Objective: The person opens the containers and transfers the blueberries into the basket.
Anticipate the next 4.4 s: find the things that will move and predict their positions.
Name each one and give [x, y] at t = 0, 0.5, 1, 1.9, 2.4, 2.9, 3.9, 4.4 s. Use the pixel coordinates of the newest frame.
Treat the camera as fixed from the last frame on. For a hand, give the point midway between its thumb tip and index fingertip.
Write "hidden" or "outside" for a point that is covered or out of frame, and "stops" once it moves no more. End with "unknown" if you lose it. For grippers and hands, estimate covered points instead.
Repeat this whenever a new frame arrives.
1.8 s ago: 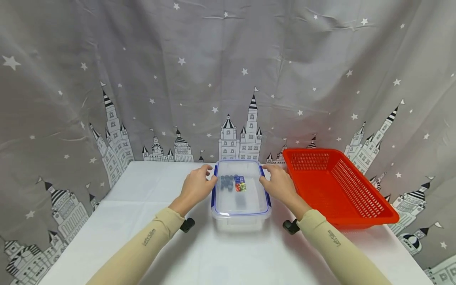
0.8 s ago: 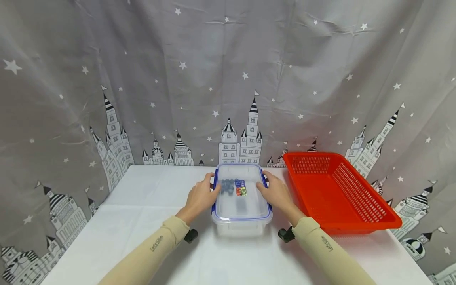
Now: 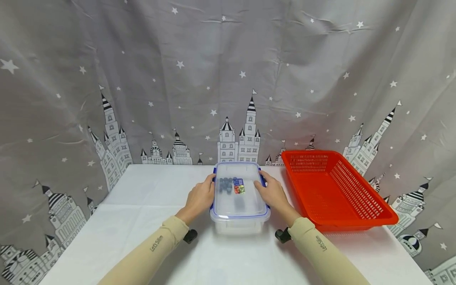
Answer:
right hand: [249, 175] [249, 175] [249, 175] [249, 175] [251, 174] [253, 175] [257, 181] [250, 180]

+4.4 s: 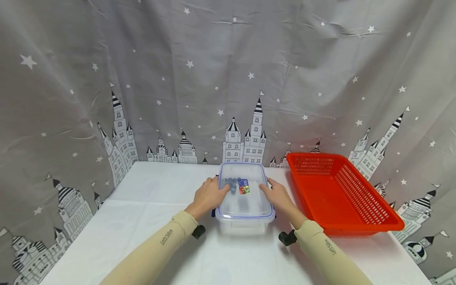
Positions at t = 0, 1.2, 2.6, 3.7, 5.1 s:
clear plastic lid with blue trim: [244, 190] [245, 187] [247, 177] [234, 177] [211, 173]
left hand: [215, 182] [216, 175] [214, 167] [202, 167] [178, 164]
right hand: [256, 180] [256, 176] [260, 166] [248, 167] [226, 177]

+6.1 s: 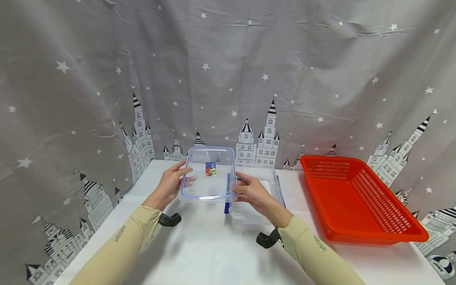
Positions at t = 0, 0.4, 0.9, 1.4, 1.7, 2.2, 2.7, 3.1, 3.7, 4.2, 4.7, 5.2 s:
clear plastic lid with blue trim: [209, 173] [200, 175] [194, 176] [189, 178] [185, 178] [180, 181] [181, 184] [181, 184] [180, 188] [179, 192] stops
left hand: [178, 164] [171, 166] [166, 169] [161, 170] [157, 170] [152, 173] [153, 175] [153, 175] [153, 181] [154, 186] stops
right hand: [225, 180] [216, 181] [209, 183] [202, 185] [198, 186] [195, 189] [195, 195] [195, 197] [193, 199] [192, 203] stops

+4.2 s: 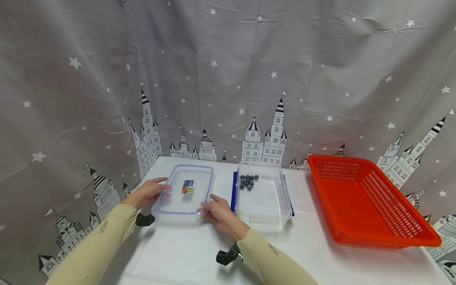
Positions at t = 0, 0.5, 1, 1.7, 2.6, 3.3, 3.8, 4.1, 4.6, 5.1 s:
left hand: [160, 183] [162, 185] [160, 185] [161, 188] [159, 187] [172, 179] [194, 177] [207, 180] [223, 182] [230, 183]
right hand: [198, 200] [198, 202] [198, 203] [199, 204] [197, 203] [205, 192] [223, 186] [234, 183] [250, 181] [262, 179]

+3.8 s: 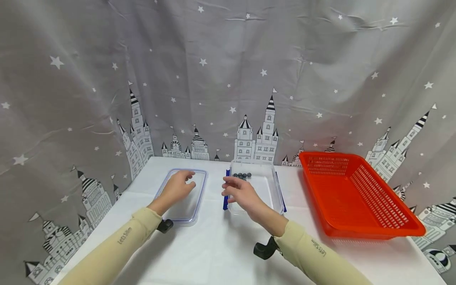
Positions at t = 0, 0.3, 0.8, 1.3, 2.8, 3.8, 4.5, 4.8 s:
left hand: [186, 177] [199, 179] [216, 180] [223, 182] [223, 190] stops
right hand: [215, 185] [226, 182] [242, 179] [254, 176] [253, 159] [241, 166] [242, 175] [243, 178]

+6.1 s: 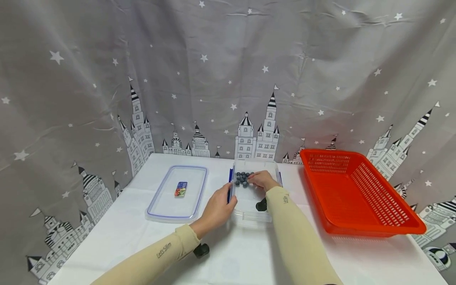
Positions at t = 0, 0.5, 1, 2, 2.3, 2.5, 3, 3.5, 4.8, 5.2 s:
blueberry: [247, 180] [247, 180] [247, 180] [250, 171] [252, 166] [255, 164] [268, 159] [291, 157] [327, 176] [332, 182]
right hand: [239, 180] [239, 181] [239, 182] [242, 171] [244, 167] [247, 165] [260, 159] [282, 157] [318, 177] [323, 184]

